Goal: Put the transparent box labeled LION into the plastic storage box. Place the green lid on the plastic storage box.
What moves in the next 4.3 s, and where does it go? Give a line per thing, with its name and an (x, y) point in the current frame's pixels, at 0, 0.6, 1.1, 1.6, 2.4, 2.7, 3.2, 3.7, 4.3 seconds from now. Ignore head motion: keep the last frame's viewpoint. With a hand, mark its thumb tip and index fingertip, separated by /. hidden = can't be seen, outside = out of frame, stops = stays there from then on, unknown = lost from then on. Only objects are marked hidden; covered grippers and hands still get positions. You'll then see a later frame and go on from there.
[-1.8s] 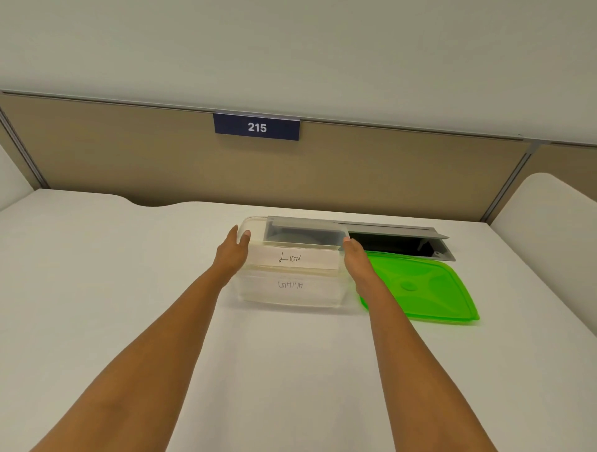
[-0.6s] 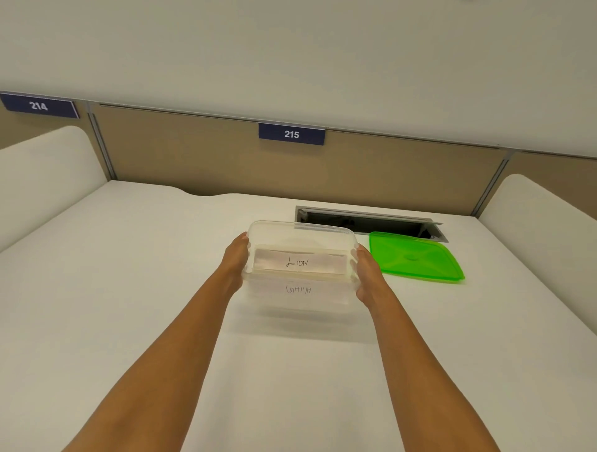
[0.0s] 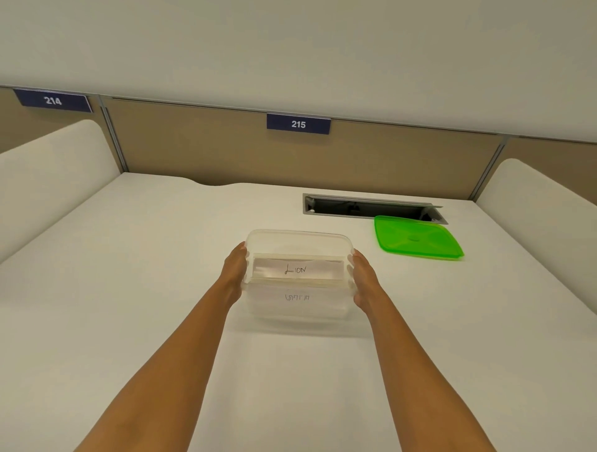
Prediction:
green plastic lid: (416, 238) (416, 238) (416, 238) (416, 238) (416, 236) (414, 239) (418, 207) (432, 193) (392, 222)
left hand: (245, 246)/(253, 241) (243, 252)/(243, 247) (243, 252)/(247, 252) (312, 191)/(312, 190) (381, 224)/(371, 218) (377, 228)/(368, 225) (370, 200)/(368, 200) (444, 210)/(429, 187) (379, 179)/(389, 159)
right hand: (353, 254)/(345, 249) (351, 258)/(343, 254) (352, 261)/(340, 259) (406, 228)/(401, 225) (455, 234)/(459, 234) (456, 239)/(455, 234) (464, 220)/(461, 215) (487, 179)/(484, 173) (421, 160)/(428, 149)

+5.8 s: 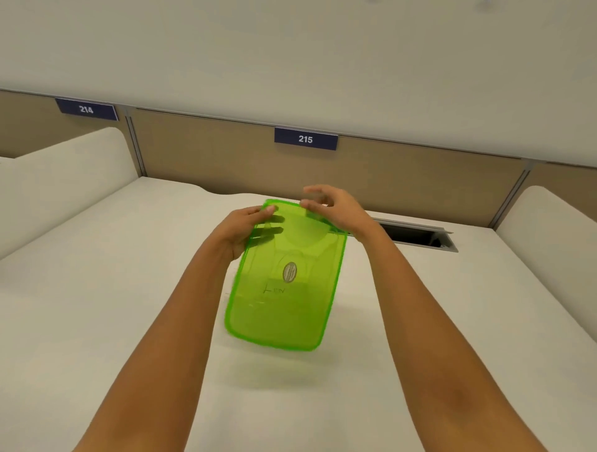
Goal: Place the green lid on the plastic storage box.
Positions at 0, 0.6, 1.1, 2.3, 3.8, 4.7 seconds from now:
green plastic lid: (288, 274) (280, 246) (277, 269) (281, 279) stops
left hand: (272, 208)/(278, 211) (224, 239)/(226, 236) (225, 239)/(225, 233) (232, 246)/(240, 250) (230, 242)/(233, 248) (229, 243)/(232, 247)
right hand: (302, 201)/(303, 189) (330, 242)/(340, 240) (332, 252)/(329, 249) (333, 267)/(329, 264) (332, 257)/(335, 275) (323, 252)/(338, 266)

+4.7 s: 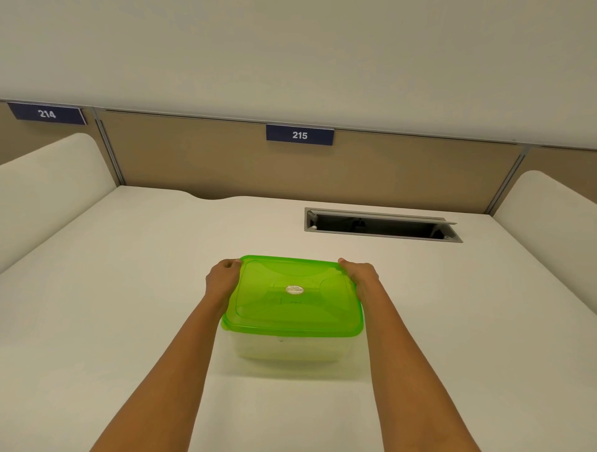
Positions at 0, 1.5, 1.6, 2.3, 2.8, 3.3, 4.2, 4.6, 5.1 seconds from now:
left hand: (236, 259)/(238, 262) (239, 265)/(241, 263) (239, 265)/(241, 263) (226, 280)/(220, 302) (225, 291)/(212, 304) (223, 292)/(211, 303) (224, 292)/(212, 301) (277, 287)/(274, 270) (302, 290)/(300, 273)
right hand: (336, 258)/(351, 271) (336, 262)/(348, 277) (337, 263)/(349, 276) (342, 259)/(350, 286) (348, 275)/(353, 281) (353, 288)/(351, 309) (357, 295)/(363, 313) (350, 308)/(346, 318) (348, 322)/(348, 325)

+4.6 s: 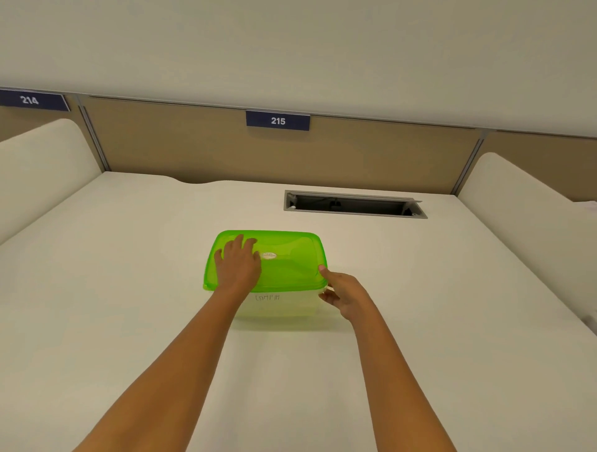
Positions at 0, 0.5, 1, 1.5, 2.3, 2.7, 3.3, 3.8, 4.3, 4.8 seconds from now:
left hand: (254, 251)/(252, 237) (276, 253)/(275, 240) (276, 254)/(276, 242) (230, 226)/(225, 225) (225, 227)/(210, 243) (222, 225)/(221, 242) (205, 255)/(212, 272) (208, 262)/(206, 274) (205, 264)/(208, 274) (201, 272)/(213, 280)
right hand: (318, 267)/(316, 277) (315, 278)/(317, 282) (316, 281)/(318, 281) (316, 230)/(323, 246) (314, 231)/(325, 249) (315, 228)/(322, 248) (319, 261)/(320, 268) (317, 274)/(319, 282) (317, 275)/(321, 281) (320, 272)/(321, 274)

